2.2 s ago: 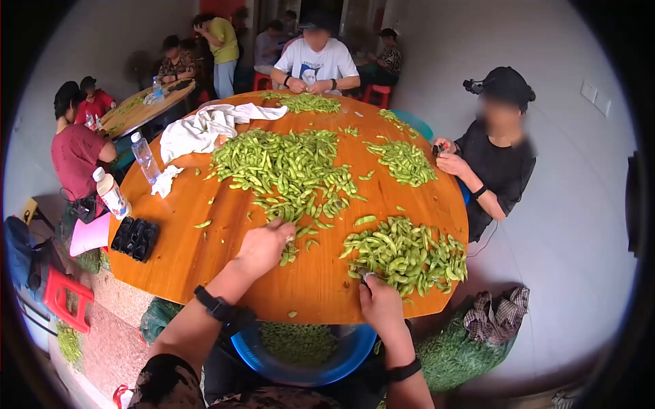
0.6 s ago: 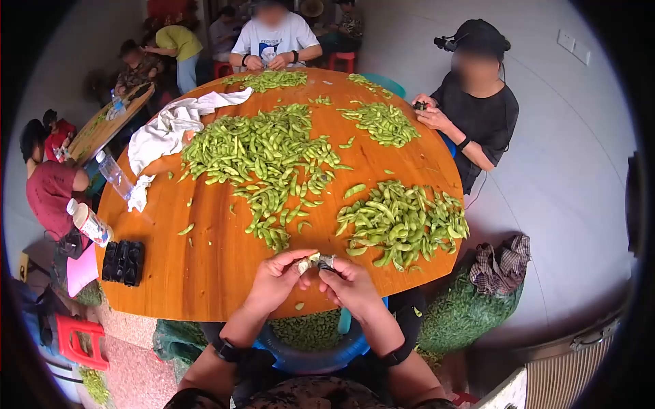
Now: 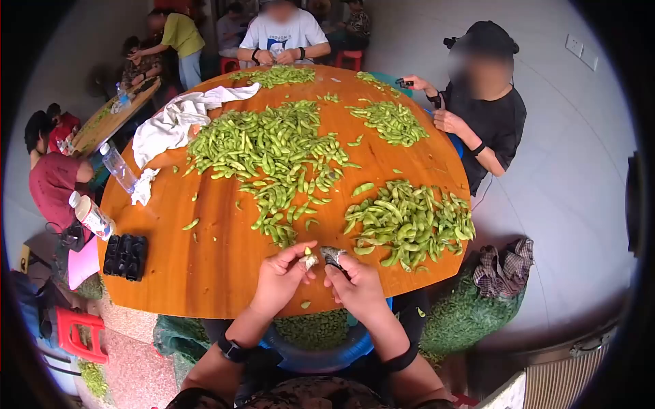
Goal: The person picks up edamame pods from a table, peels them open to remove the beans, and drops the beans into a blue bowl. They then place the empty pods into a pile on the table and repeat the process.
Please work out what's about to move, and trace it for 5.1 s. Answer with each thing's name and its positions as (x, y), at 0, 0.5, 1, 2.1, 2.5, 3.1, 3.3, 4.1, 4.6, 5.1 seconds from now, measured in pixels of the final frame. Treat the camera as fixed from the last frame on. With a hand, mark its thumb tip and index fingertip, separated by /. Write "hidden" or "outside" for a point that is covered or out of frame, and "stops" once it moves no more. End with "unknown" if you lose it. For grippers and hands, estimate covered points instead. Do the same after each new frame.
small black peeling tool with teal strap: (332, 257) (329, 264) (330, 258) (324, 267) (323, 270) (331, 265) (332, 264) (352, 262) (355, 259) (340, 256)
green edamame pod: (308, 254) (317, 262) (315, 257) (313, 263) (311, 263) (314, 265) (317, 258) (338, 254) hidden hidden
left hand: (311, 261)/(316, 246) (308, 270)/(324, 250) (310, 264)/(322, 249) (313, 262)/(321, 253) (310, 264)/(322, 251) (309, 269)/(321, 251) (312, 264)/(319, 245) (311, 280)/(322, 268) (296, 213)/(300, 206) (315, 255)/(327, 240)
right hand: (327, 269)/(324, 263) (326, 274)/(321, 273) (328, 269)/(320, 264) (322, 279)/(322, 275) (317, 280)/(315, 276) (323, 274)/(321, 273) (323, 272)/(320, 272) (345, 266)/(343, 261) (352, 270)/(354, 265) (337, 268)/(332, 267)

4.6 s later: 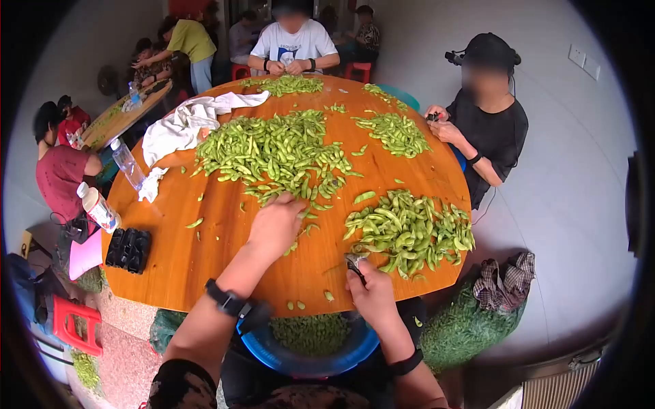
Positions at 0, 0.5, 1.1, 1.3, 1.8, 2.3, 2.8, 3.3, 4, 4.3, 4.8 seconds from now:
small black peeling tool with teal strap: (353, 264) (337, 260) (331, 268) (332, 268) (331, 267) (334, 265) (327, 274) (358, 259) (364, 262) (337, 261) (334, 264)
green edamame pod: hidden (325, 250) (324, 262) (325, 262) (324, 265) (321, 260) (313, 267) (344, 257) (350, 252) hidden hidden
green edamame pod: hidden hidden hidden hidden hidden hidden hidden hidden hidden (310, 247) (317, 263)
left hand: (298, 217)/(302, 210) (314, 258)/(326, 244) (313, 276)/(317, 257) (312, 276)/(318, 257) (314, 276)/(324, 254) (316, 272)/(323, 265) (312, 275)/(319, 270) (308, 285)/(320, 273) (278, 246)/(281, 238) (302, 258)/(306, 245) (314, 277)/(319, 253)
right hand: (349, 275)/(351, 269) (334, 271)/(329, 270) (327, 277)/(322, 273) (328, 275)/(323, 271) (327, 276)/(325, 273) (329, 276)/(324, 269) (322, 283)/(319, 276) (351, 268)/(350, 256) (361, 271)/(361, 269) (334, 271)/(330, 271) (333, 270)/(328, 272)

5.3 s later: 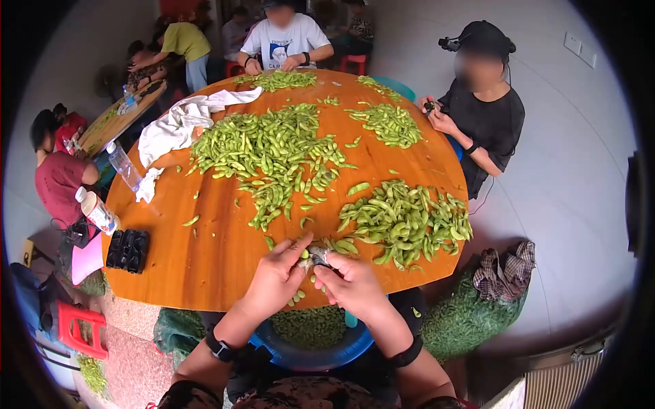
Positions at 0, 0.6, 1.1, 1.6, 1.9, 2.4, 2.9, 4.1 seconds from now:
small black peeling tool with teal strap: (319, 258) (322, 263) (317, 260) (370, 235) (373, 246) (368, 252) (341, 259) (334, 254)
green edamame pod: (305, 254) (308, 261) (303, 258) (351, 234) hidden hidden hidden hidden
green edamame pod: hidden hidden hidden (299, 255) (302, 255) (314, 238) (329, 254) (321, 251)
left hand: (302, 267)/(309, 237) (305, 274)/(313, 247) (303, 265)/(313, 251) (274, 270)/(289, 261) (294, 259)/(299, 249) (302, 244)/(303, 238) (316, 264)/(327, 248) (312, 258)/(321, 247)
right hand: (317, 271)/(314, 269) (320, 271)/(315, 268) (312, 269)/(307, 265) (366, 242)/(361, 233) (369, 251)/(366, 256) (364, 259)/(366, 258) (338, 267)/(335, 272) (332, 262)/(333, 264)

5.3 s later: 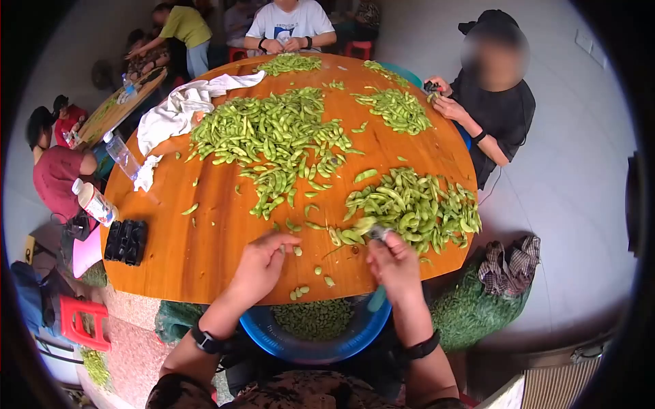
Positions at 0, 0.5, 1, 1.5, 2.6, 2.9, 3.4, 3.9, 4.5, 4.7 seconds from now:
small black peeling tool with teal strap: (379, 234) (359, 243) (339, 252) (340, 255) (333, 258) (325, 265) (337, 260) (363, 242) (379, 220) (334, 238)
green edamame pod: (313, 226) (320, 235) (327, 246) (325, 251) (319, 253) (310, 256) (320, 255) (343, 238) hidden hidden
left hand: (283, 252)/(296, 245) (302, 232)/(310, 223) (321, 258)/(327, 243) (317, 262)/(327, 247) (314, 264)/(315, 250) (303, 260)/(309, 252) (312, 253)/(318, 247) (297, 249)/(312, 243) (274, 235)/(271, 228) (278, 242)/(275, 234)
right hand: (373, 243)/(369, 239) (356, 253)/(352, 245) (338, 260)/(331, 263) (335, 265)/(326, 258) (327, 270)/(321, 261) (320, 276)/(316, 267) (331, 271)/(327, 265) (357, 251)/(355, 242) (377, 234)/(377, 226) (342, 256)/(336, 240)

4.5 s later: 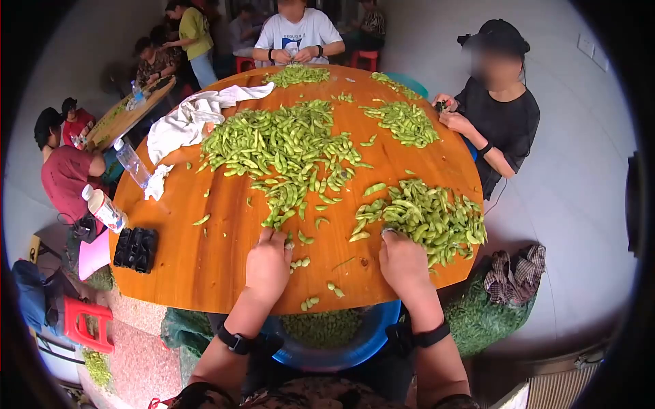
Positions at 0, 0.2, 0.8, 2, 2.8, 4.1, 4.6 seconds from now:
small black peeling tool with teal strap: (388, 233) (345, 251) (335, 262) (328, 276) (350, 255) (342, 265) (337, 267)
green edamame pod: (289, 238) (297, 245) (315, 261) (318, 275) hidden hidden hidden
green edamame pod: (305, 238) (305, 238) (305, 238) (305, 238) (319, 248) (328, 264) (323, 263)
left hand: (285, 247)/(283, 240) (290, 254)/(287, 246) (314, 265)/(316, 253) (316, 275)/(321, 260) (307, 254)/(313, 247) (322, 272)/(330, 258) (308, 264)/(316, 258)
right hand: (386, 247)/(386, 239) (352, 268)/(346, 253) (334, 279)/(329, 274) (330, 290)/(325, 279) (353, 266)/(347, 260) (341, 275)/(335, 269) (336, 275)/(330, 268)

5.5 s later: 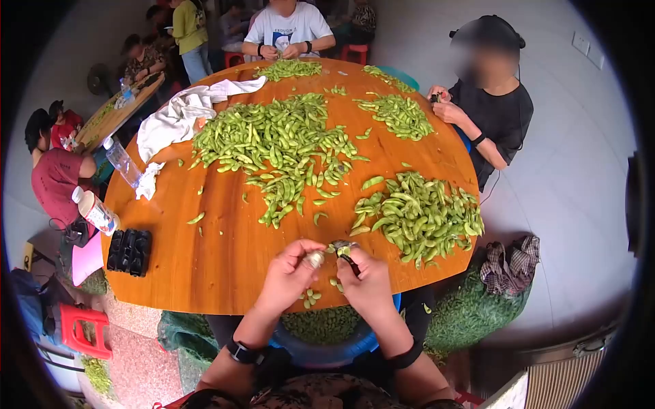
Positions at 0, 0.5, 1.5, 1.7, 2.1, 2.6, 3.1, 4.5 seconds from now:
small black peeling tool with teal strap: (344, 254) (336, 262) (347, 258) (345, 262) (399, 230) (361, 238) (350, 244) (400, 230)
green edamame pod: (343, 251) (329, 257) (331, 266) (330, 269) hidden hidden hidden hidden
small curved edamame pod: (318, 217) (318, 217) (318, 217) (318, 217) (318, 217) (336, 230) (337, 238) hidden
left hand: (316, 255)/(319, 247) (323, 267)/(323, 252) (325, 270)/(323, 271) (322, 275)/(324, 279) (314, 262)/(307, 251) (333, 234)/(336, 229) (335, 242)/(343, 232) (274, 210)/(272, 205)
right hand: (341, 262)/(337, 255) (326, 266)/(322, 260) (335, 264)/(335, 269) (337, 268)/(335, 273) (392, 242)/(392, 243) (359, 251)/(354, 248) (351, 254)/(343, 253) (395, 244)/(397, 239)

